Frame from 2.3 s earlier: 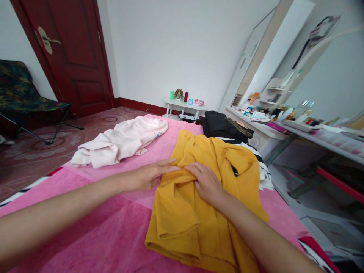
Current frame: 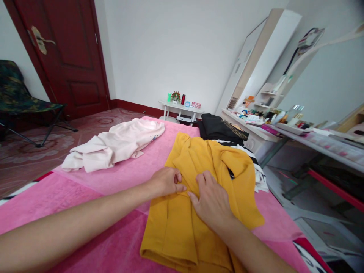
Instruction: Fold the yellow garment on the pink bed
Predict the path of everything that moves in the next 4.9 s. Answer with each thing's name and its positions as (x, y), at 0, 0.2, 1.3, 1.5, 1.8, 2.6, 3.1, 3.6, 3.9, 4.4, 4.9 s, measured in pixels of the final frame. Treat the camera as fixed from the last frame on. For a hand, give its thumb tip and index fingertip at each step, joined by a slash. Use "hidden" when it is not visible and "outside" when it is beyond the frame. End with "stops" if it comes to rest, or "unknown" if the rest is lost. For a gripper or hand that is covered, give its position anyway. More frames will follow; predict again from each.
yellow long-sleeved garment: (191, 206) (194, 203) (196, 199) stops
left hand: (185, 189)/(179, 183) (185, 192)/(178, 187) (186, 174)/(177, 175) (188, 179)/(180, 179) (185, 179)/(180, 177) (187, 185)/(191, 182) (184, 207)/(188, 189) (195, 183)/(192, 188) (191, 207)/(195, 195) (189, 180)/(185, 182) (189, 184)/(187, 186)
right hand: (193, 190)/(198, 185) (202, 194)/(206, 191) (209, 183)/(204, 179) (193, 182)/(191, 169) (192, 176)/(193, 178) (213, 170)/(214, 172) (199, 185)/(196, 182) (205, 180)/(207, 184) (198, 207)/(207, 214) (204, 192)/(209, 197) (204, 186)/(205, 184)

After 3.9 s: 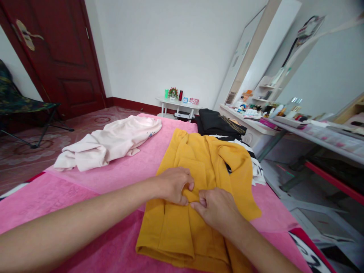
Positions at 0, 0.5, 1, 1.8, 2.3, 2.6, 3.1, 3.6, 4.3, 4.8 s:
left hand: (187, 203)/(192, 191) (186, 176)/(182, 178) (186, 179)/(184, 181) (187, 182)/(184, 183) (187, 180)/(183, 182) (191, 192)/(188, 193) (179, 210)/(187, 204) (168, 198)/(169, 203) (190, 162)/(187, 163) (191, 162)/(187, 164)
right hand: (195, 202)/(204, 208) (201, 187)/(206, 192) (201, 181)/(201, 179) (201, 185)/(200, 188) (209, 183)/(213, 184) (213, 186)/(213, 182) (197, 195)/(197, 180) (190, 187)/(195, 190) (193, 158)/(192, 159) (194, 159)/(192, 160)

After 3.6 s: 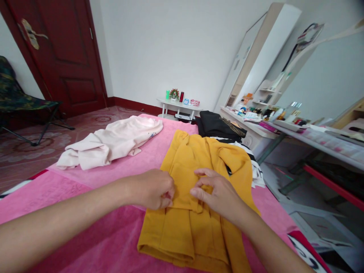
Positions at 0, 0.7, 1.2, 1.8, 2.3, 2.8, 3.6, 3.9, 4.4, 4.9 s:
yellow long-sleeved garment: (191, 199) (196, 196) (196, 196) (196, 197) (193, 195) (195, 197) (192, 194) (192, 195) (190, 193) (190, 191)
left hand: (170, 198)/(171, 203) (191, 163)/(188, 164) (192, 162)/(188, 165) (192, 162)/(188, 165) (192, 162)/(188, 164) (191, 162)/(187, 164) (200, 169)/(205, 165) (193, 162)/(200, 153) (189, 153)/(193, 140) (186, 146)/(187, 145)
right hand: (192, 187)/(196, 191) (194, 159)/(193, 160) (195, 160)/(193, 161) (195, 160)/(193, 160) (194, 161)/(193, 161) (236, 162)/(249, 158) unknown

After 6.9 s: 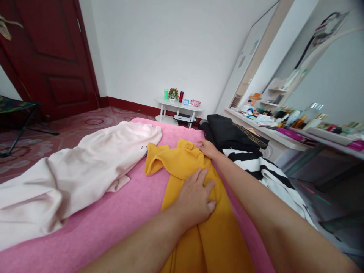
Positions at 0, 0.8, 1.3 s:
yellow long-sleeved garment: (199, 226) (203, 225) (197, 238)
left hand: (216, 203)/(216, 183) (216, 203)/(214, 176) (213, 198)/(212, 175)
right hand: (201, 148)/(199, 143) (209, 145)/(208, 144) (209, 166)/(208, 157)

